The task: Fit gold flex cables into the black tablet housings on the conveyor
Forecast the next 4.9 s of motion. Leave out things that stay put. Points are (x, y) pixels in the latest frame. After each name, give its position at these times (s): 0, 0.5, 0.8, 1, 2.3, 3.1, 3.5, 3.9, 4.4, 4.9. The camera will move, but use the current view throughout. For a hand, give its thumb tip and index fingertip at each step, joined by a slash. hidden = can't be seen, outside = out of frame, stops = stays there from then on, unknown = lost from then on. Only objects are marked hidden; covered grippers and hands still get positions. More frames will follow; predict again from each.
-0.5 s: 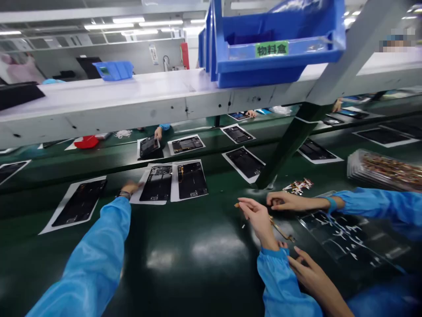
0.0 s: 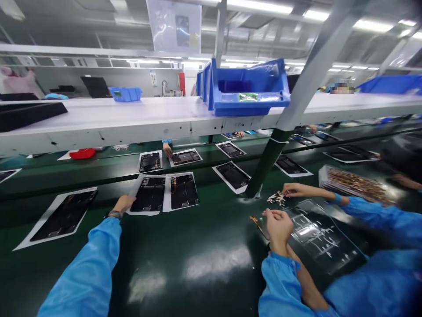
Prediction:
black tablet housing on white sheet: hidden hidden (166, 244) (196, 266) (199, 277) (195, 293) (189, 299) (187, 290) (191, 293) (196, 295)
gold flex cable: (251, 210) (274, 211) (266, 203) (254, 202) (224, 255) hidden hidden (240, 268) (234, 262) (191, 256)

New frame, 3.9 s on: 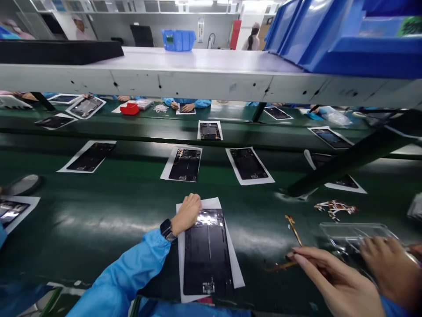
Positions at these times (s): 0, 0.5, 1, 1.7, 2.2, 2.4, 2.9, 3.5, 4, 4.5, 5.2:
gold flex cable: (282, 265) (279, 258) (228, 233) (201, 222) (201, 224) (201, 225) (200, 225) (202, 228) stops
left hand: (201, 207)/(201, 210) (210, 209)/(208, 211) (231, 252)/(231, 226) (195, 232)/(195, 234) (196, 237)/(201, 234) (196, 237)/(201, 235) (196, 238)/(200, 237) (199, 244)/(202, 243) (199, 246)/(201, 244) (203, 251)/(200, 246) (196, 247)/(201, 240)
right hand: (297, 260)/(294, 251) (290, 258)/(286, 251) (234, 220)/(233, 221) (203, 213)/(201, 214) (202, 215)/(209, 211) (202, 216)/(207, 210) (203, 218)/(205, 211) (204, 217)/(206, 211) (204, 217)/(207, 211) (204, 217)/(207, 211) (216, 241)/(221, 246)

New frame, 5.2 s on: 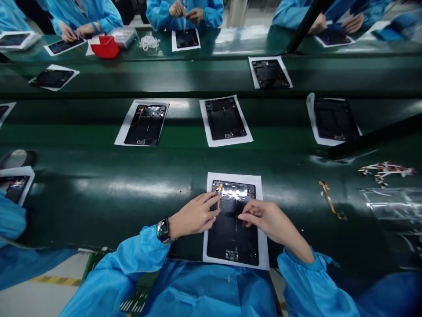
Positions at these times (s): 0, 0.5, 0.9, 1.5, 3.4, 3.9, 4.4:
black tablet housing on white sheet: (233, 223) (233, 223) (233, 223) (233, 223) (231, 221) (222, 135) (210, 123)
black tablet housing on white sheet: (225, 118) (225, 118) (225, 118) (225, 118) (225, 118) (225, 118) (178, 120)
gold flex cable: (218, 201) (218, 202) (217, 201) (215, 202) (217, 202) (211, 125) (197, 115)
gold flex cable: hidden (303, 207) (303, 207) (303, 207) hidden hidden (286, 187)
left hand: (215, 219)/(220, 211) (211, 215)/(218, 208) (212, 222)/(218, 202) (212, 227)/(218, 197) (228, 181)/(226, 177) (229, 107)/(226, 102) (204, 124)/(202, 119)
right hand: (238, 214)/(244, 218) (228, 217)/(222, 216) (218, 220)/(214, 223) (219, 222)/(212, 219) unknown

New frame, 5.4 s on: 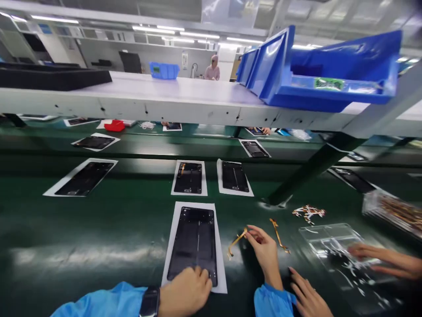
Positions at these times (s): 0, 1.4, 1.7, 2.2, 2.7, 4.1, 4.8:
gold flex cable: (236, 241) (207, 241) (200, 249) (193, 233) (189, 223) stops
left hand: (203, 292)/(207, 291) (203, 256)/(204, 248) (198, 261)/(197, 256) (186, 249)/(190, 246) (187, 235)/(190, 233) (186, 239)/(190, 237) (187, 239)/(190, 238)
right hand: (248, 232)/(248, 230) (206, 238)/(207, 237) (204, 239)/(201, 239) (197, 222)/(194, 224) (190, 215)/(189, 212) (191, 217)/(194, 209) (191, 216)/(194, 209)

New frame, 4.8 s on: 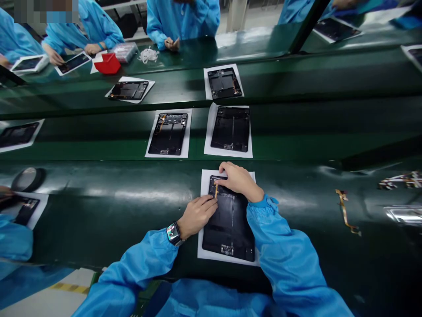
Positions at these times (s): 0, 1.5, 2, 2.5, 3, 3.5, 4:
left hand: (214, 208)/(218, 206) (206, 213)/(210, 204) (210, 219)/(211, 201) (210, 220)/(210, 201) (211, 220)/(210, 201) (211, 222)/(211, 202) (211, 199)/(213, 190)
right hand: (217, 182)/(221, 173) (219, 212)/(215, 211) (215, 213)/(211, 211) (214, 216)/(209, 212) (211, 212)/(208, 215) (216, 212)/(211, 213) (243, 191)/(236, 192)

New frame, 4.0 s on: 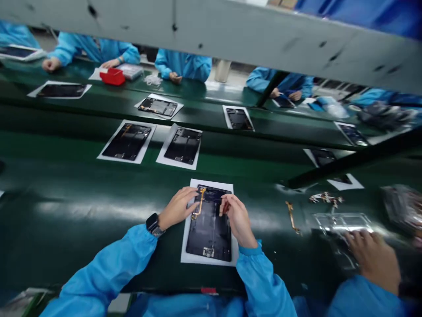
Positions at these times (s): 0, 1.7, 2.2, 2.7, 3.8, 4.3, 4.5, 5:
black tablet housing on white sheet: (210, 224) (194, 149) stops
black tablet housing on white sheet: (183, 145) (173, 146) (168, 149) (219, 242) stops
gold flex cable: (200, 203) (185, 140) stops
gold flex cable: (291, 217) hidden (272, 198) (295, 211) (229, 219) (206, 212) stops
left hand: (199, 203)/(202, 195) (163, 167)/(164, 161) (166, 166)/(169, 165) (225, 295)/(224, 291) (217, 211)/(219, 208) (200, 223)/(205, 218) (201, 221)/(203, 217) (205, 224)/(208, 221)

